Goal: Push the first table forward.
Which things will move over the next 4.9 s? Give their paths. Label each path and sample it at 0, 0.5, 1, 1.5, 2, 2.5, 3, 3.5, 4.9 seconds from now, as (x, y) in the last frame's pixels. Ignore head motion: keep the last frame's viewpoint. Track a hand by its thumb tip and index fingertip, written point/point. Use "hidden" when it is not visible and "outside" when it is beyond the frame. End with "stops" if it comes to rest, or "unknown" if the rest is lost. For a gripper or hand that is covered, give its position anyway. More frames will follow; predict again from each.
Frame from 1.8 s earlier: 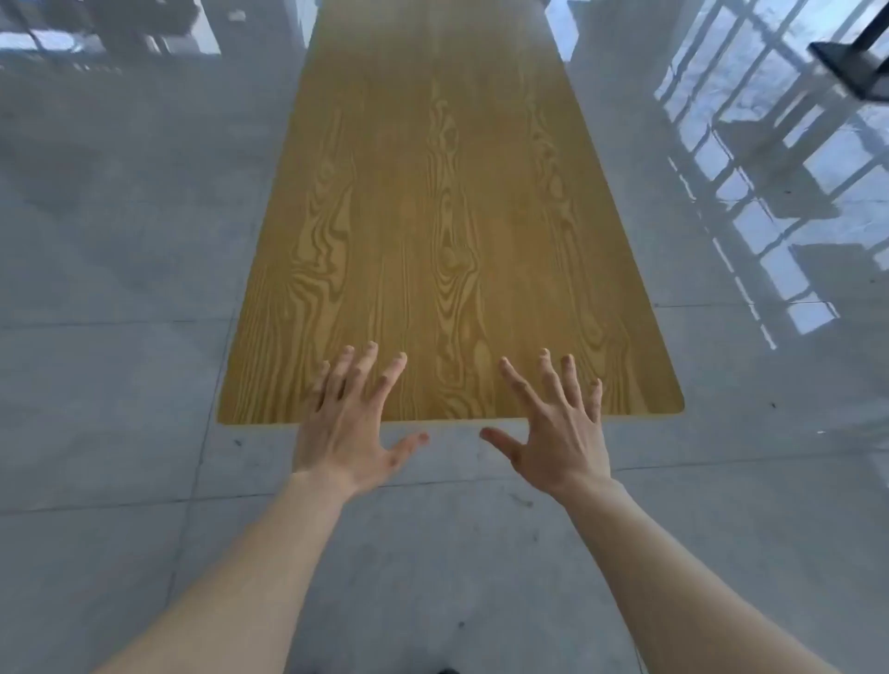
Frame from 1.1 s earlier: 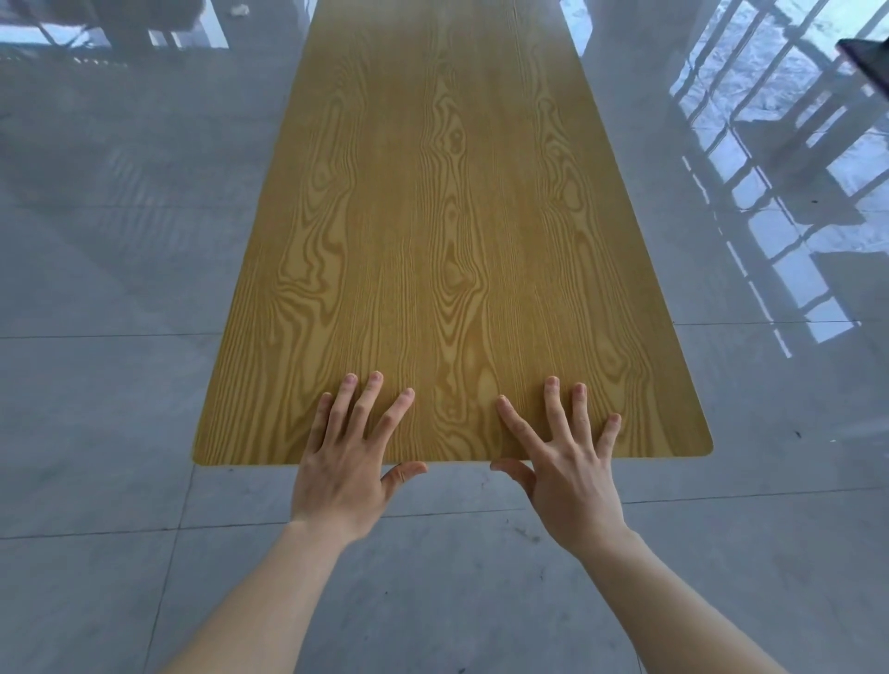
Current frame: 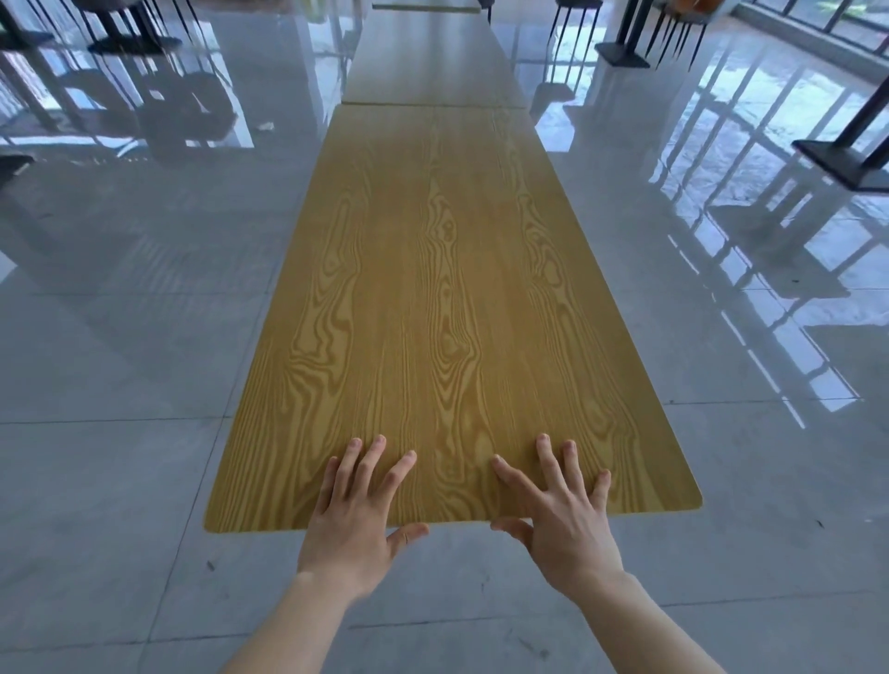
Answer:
wood-grain rectangular table: (442, 278) (458, 256) stops
left hand: (429, 516)/(409, 448) (434, 497)/(395, 394) (206, 365)/(188, 237) outside outside outside outside outside outside
right hand: (495, 513)/(499, 455) (465, 469)/(506, 386) (235, 386)/(343, 288) (47, 139)/(155, 94) outside outside outside outside outside

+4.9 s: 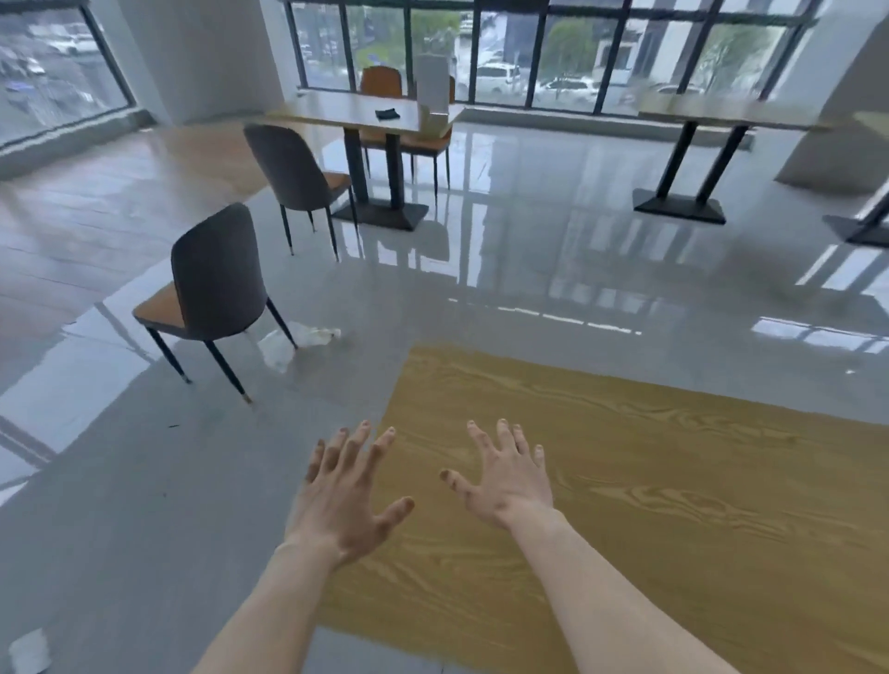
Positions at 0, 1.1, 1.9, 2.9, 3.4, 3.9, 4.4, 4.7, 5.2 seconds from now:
wood-grain rectangular table: (653, 514) (653, 514) (618, 515) (651, 531) (676, 536) (682, 540) (687, 518) stops
left hand: (413, 493)/(389, 420) (406, 409)/(454, 387) (376, 431)/(421, 429) (412, 437)/(458, 442) (443, 440)/(488, 444) (453, 440)/(487, 445) (444, 461)/(485, 469) (471, 488)/(519, 495) (581, 537)/(647, 524)
right hand: (446, 469)/(475, 418) (424, 447)/(473, 480) (364, 473)/(395, 505) (404, 479)/(429, 526) (437, 480)/(465, 527) (433, 477)/(472, 489) (455, 504)/(495, 546) (476, 531)/(524, 569) (587, 579)/(666, 628)

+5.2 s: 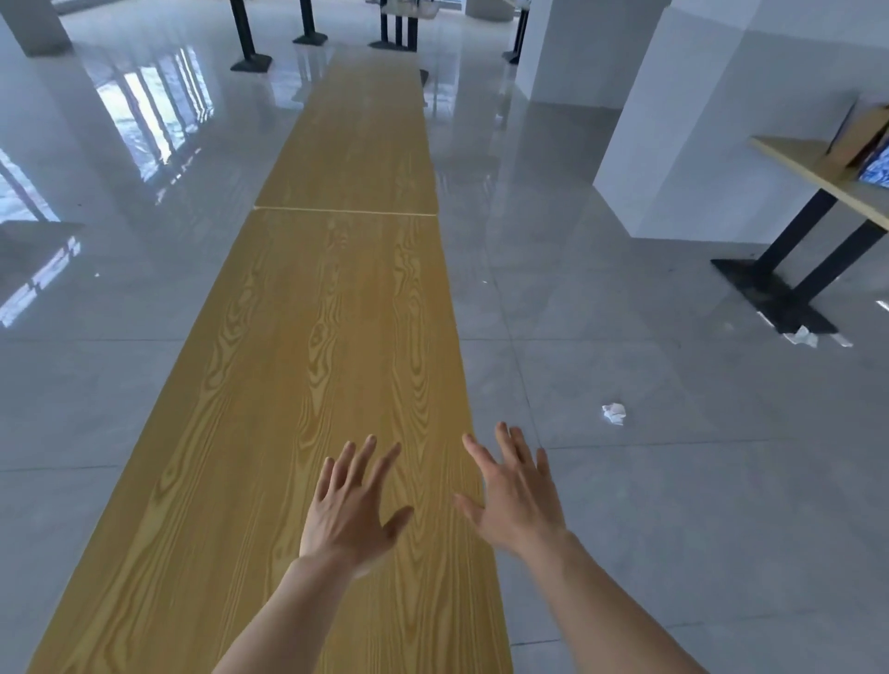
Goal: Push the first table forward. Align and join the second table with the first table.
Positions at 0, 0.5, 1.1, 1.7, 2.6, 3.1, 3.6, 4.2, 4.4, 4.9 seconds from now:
wood-grain rectangular table: (313, 410) (313, 410) (313, 410) (313, 410) (319, 346) (322, 339) (330, 330) (329, 321) (330, 318) (345, 308)
left hand: (413, 499)/(392, 434) (530, 350)/(503, 301) (490, 247)/(462, 217) (444, 220)/(421, 202) (442, 228)/(419, 222) (446, 228)/(425, 221) (445, 227)/(423, 224) (447, 238)/(421, 229) (447, 237)/(420, 228) (447, 236)/(421, 221)
right hand: (452, 491)/(470, 426) (559, 353)/(560, 306) (505, 241)/(500, 212) (449, 218)/(442, 207) (432, 228)/(436, 230) (436, 229)/(440, 229) (435, 226)/(441, 230) (451, 243)/(435, 233) (451, 243)/(435, 233) (450, 234)/(436, 222)

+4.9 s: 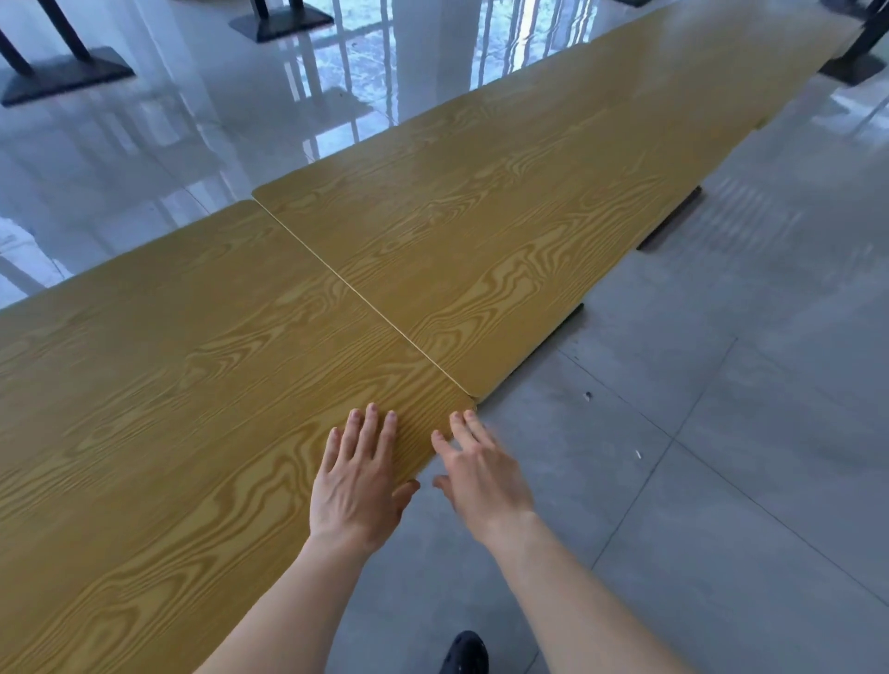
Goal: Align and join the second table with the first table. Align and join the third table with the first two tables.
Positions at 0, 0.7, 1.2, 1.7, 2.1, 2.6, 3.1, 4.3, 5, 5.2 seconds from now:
wood-grain rectangular table: (174, 445) (193, 423) (173, 434) (108, 445) (108, 445) (108, 445) hidden hidden hidden hidden
left hand: (419, 471)/(388, 403) (409, 475)/(383, 414) (411, 478)/(385, 418) (374, 527)/(342, 446) (319, 496)/(280, 424) (536, 280)/(492, 189) (867, 53)/outside (831, 15)/outside (794, 72)/(768, 54) (798, 90)/(767, 74)
right hand: (437, 468)/(436, 418) (453, 472)/(436, 433) (446, 490)/(432, 435) (409, 490)/(400, 411) (379, 446)/(385, 365) (562, 270)/(586, 200) outside (837, 18)/outside (803, 82)/(771, 56) (803, 100)/(770, 71)

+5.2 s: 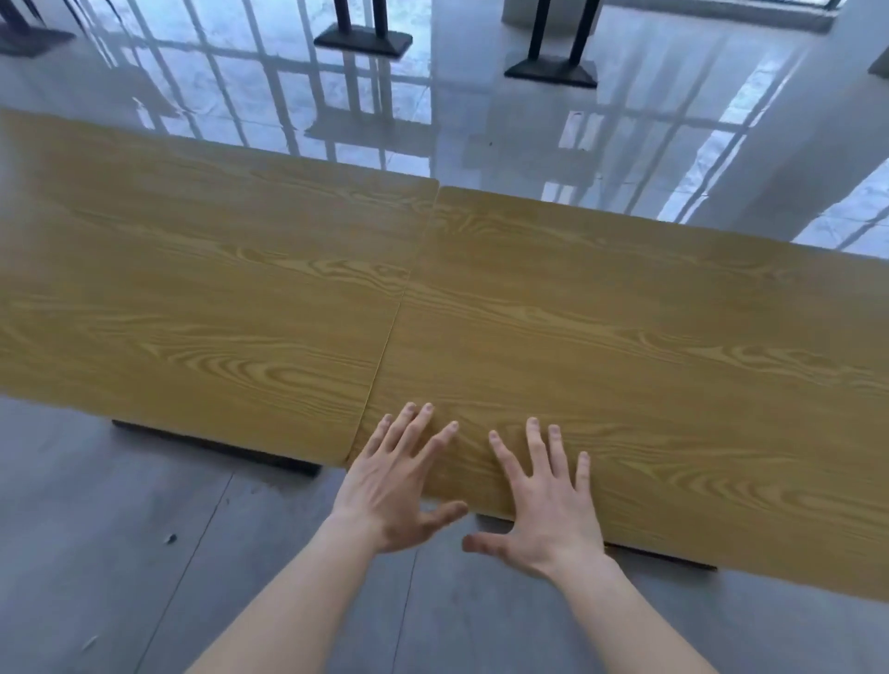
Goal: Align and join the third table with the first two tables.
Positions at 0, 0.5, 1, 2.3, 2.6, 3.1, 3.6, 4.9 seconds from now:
wood-grain rectangular table: (667, 382) (632, 372) (624, 363) (626, 371) (625, 369) (670, 390) (670, 390) (658, 399)
left hand: (467, 504)/(456, 415) (456, 499)/(452, 428) (449, 493)/(456, 410) (440, 490)/(433, 419) (430, 490)/(431, 424) (433, 473)/(426, 409) (469, 257)/(459, 219) (507, 192)/(495, 200)
right hand: (460, 532)/(499, 423) (469, 507)/(492, 421) (492, 500)/(496, 405) (507, 503)/(491, 413) (507, 495)/(493, 414) (416, 474)/(474, 418) (514, 238)/(543, 205) (515, 184)/(528, 213)

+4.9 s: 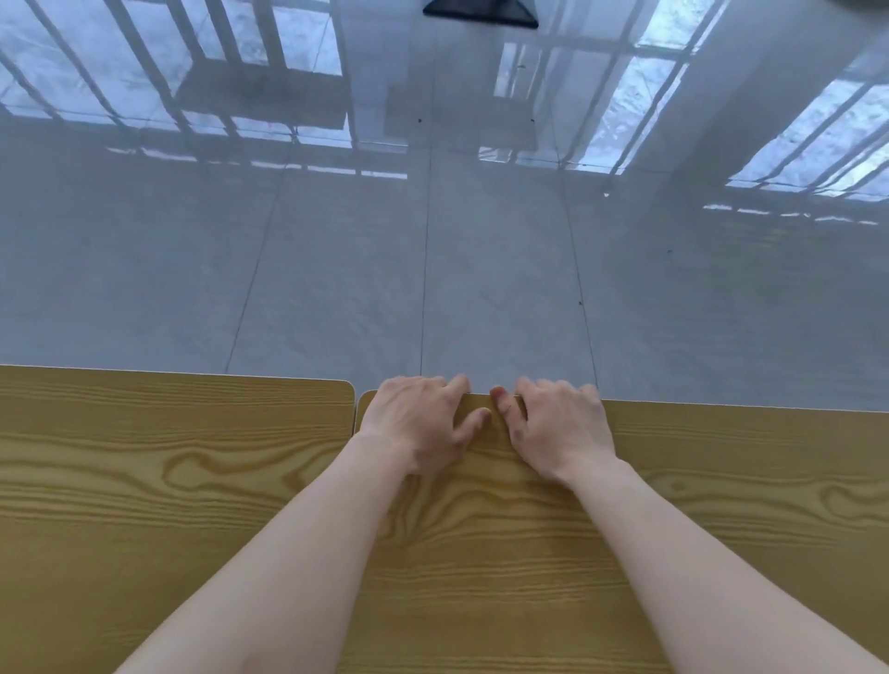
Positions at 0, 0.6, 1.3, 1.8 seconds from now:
wood-grain rectangular table: (694, 556) (697, 558) (684, 546) (669, 547)
left hand: (486, 406)/(461, 395) (483, 401)/(444, 405) (485, 389)/(445, 396) (481, 391)/(458, 386)
right hand: (499, 386)/(522, 416) (484, 376)/(518, 411) (490, 362)/(524, 408) (494, 358)/(516, 403)

